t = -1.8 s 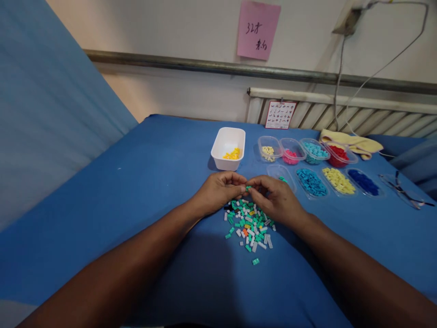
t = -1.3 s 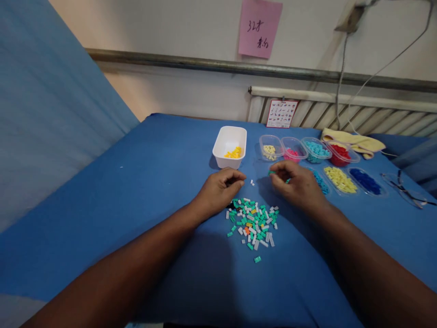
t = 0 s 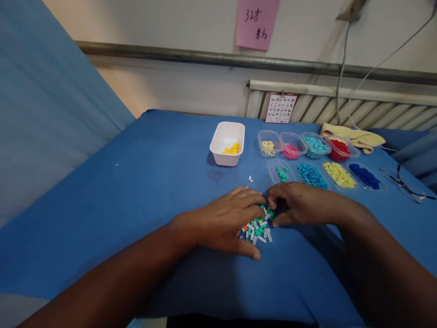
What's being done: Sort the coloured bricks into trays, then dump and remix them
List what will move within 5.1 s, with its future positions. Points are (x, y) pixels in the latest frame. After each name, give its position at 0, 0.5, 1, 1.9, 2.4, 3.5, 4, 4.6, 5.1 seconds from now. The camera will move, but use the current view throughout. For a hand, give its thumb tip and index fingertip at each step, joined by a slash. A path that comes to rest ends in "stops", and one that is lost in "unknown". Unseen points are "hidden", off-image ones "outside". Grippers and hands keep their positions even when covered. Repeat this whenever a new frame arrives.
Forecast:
pile of green and grey mixed bricks: (256, 224) (250, 201) (248, 197) (237, 197) (244, 200) (235, 198) stops
left hand: (259, 259)/(267, 226) (245, 196)/(243, 192) (250, 211)/(257, 192) (276, 254)/(270, 252) (246, 195)/(246, 197) (226, 173)/(231, 173) stops
right hand: (274, 226)/(273, 214) (253, 191)/(253, 191) (249, 224)/(249, 231) (267, 188)/(264, 190) (280, 193)/(278, 196) (263, 199)/(261, 202) (248, 193)/(241, 194) (252, 193)/(245, 190) (296, 169)/(290, 165)

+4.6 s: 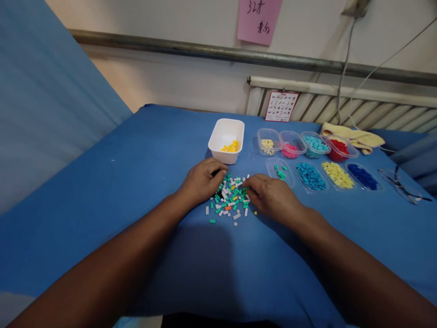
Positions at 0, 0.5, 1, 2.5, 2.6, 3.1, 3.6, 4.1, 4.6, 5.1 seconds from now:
left hand: (225, 172)/(229, 172) (226, 170)/(229, 172) (227, 170)/(230, 171) (228, 172)/(232, 174) (228, 173)/(233, 174) (228, 173)/(232, 174) (227, 175)/(237, 173) (227, 176)/(236, 175) (226, 181)/(238, 178) (229, 184)/(234, 182)
right hand: (250, 192)/(243, 189) (294, 169)/(288, 165) (283, 172)/(279, 172) (258, 178)/(254, 173) (271, 170)/(268, 164) (279, 168)/(274, 161) (270, 172)/(263, 167) (250, 192)/(242, 189) (249, 189)/(242, 187) (250, 191)/(248, 195)

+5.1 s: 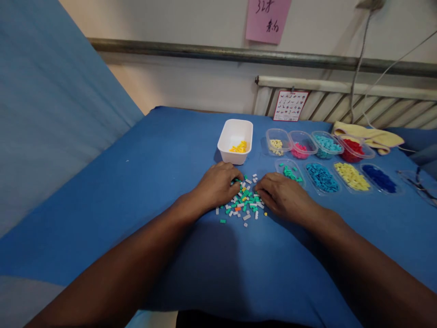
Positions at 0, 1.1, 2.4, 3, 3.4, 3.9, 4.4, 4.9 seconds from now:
small green brick: hidden (256, 182) (291, 169) hidden hidden hidden hidden hidden
left hand: (237, 184)/(242, 181) (256, 184)/(255, 184) (231, 171)/(235, 172) (232, 181)/(239, 183) (224, 182)/(238, 179) (233, 187)/(240, 184) (232, 186)/(234, 183) (233, 186)/(235, 186)
right hand: (259, 191)/(257, 195) (259, 187)/(256, 182) (294, 167)/(289, 165) (280, 176)/(273, 173) (263, 200)/(253, 200) (262, 199)/(255, 197) stops

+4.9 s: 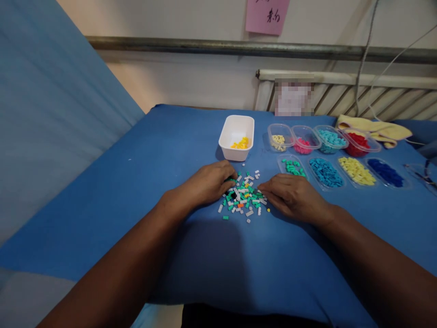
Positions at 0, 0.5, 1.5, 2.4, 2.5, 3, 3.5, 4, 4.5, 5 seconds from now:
few green bricks: hidden hidden (257, 187) (288, 162) (292, 163) hidden hidden hidden hidden hidden
left hand: (235, 183)/(237, 182) (243, 181)/(244, 181) (263, 191)/(263, 175) (255, 173)/(253, 166) (248, 168)/(247, 162) (248, 168)/(249, 157) (235, 165)/(240, 163) (226, 182)/(230, 178) (236, 177)/(236, 180) (263, 185)/(264, 183)
right hand: (264, 195)/(259, 193) (264, 193)/(257, 191) (261, 190)/(252, 185) (290, 165)/(286, 163) (294, 162)/(291, 160) (297, 162)/(291, 156) (296, 163)/(289, 158) (263, 199)/(258, 197) (259, 203)/(258, 201) (260, 189)/(256, 184)

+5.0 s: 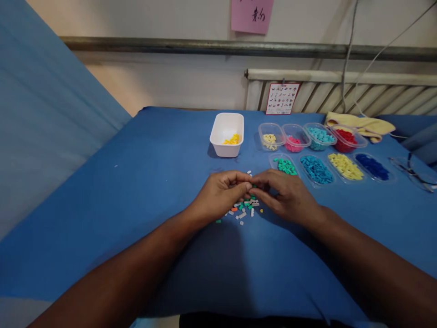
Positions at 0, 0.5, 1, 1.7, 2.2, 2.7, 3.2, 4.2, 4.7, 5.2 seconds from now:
left hand: (255, 187)/(256, 184) (236, 186)/(244, 175) (234, 182)/(239, 183) (229, 189)/(238, 189) (227, 191)/(237, 188) (229, 186)/(236, 185) (234, 189)/(242, 188) (247, 194)/(245, 192) (261, 191)/(251, 189) (252, 186)/(244, 181)
right hand: (252, 191)/(248, 186) (285, 164)/(282, 163) (261, 186)/(256, 186) (254, 194)/(250, 195) (253, 200)/(249, 197) (257, 202)/(250, 201) (257, 203)/(254, 203) (255, 206)/(252, 209) (257, 185)/(252, 183) (257, 187)/(244, 184)

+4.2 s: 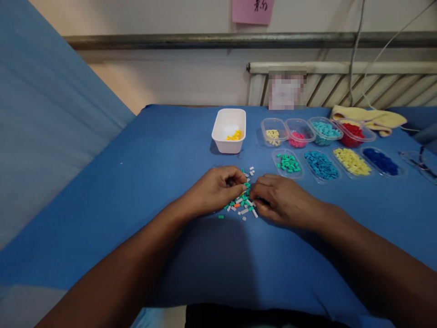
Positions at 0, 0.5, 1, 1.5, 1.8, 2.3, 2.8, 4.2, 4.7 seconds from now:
few green bricks: (247, 186) (255, 182) (253, 182) (253, 183) (252, 184) (288, 159) hidden hidden hidden
left hand: (248, 189)/(246, 188) (262, 187)/(252, 184) (253, 181)/(246, 177) (255, 180)/(247, 175) (255, 181)/(251, 177) (249, 180)/(253, 178) (244, 176)/(249, 176) (241, 183)/(241, 181) (233, 181)/(240, 179)
right hand: (257, 202)/(254, 205) (259, 180)/(253, 179) (258, 182)/(246, 180) (252, 187)/(246, 184) (253, 189)/(255, 195) (291, 158)/(289, 158) (292, 154)/(285, 150) (264, 182)/(256, 183) (253, 189)/(244, 190)

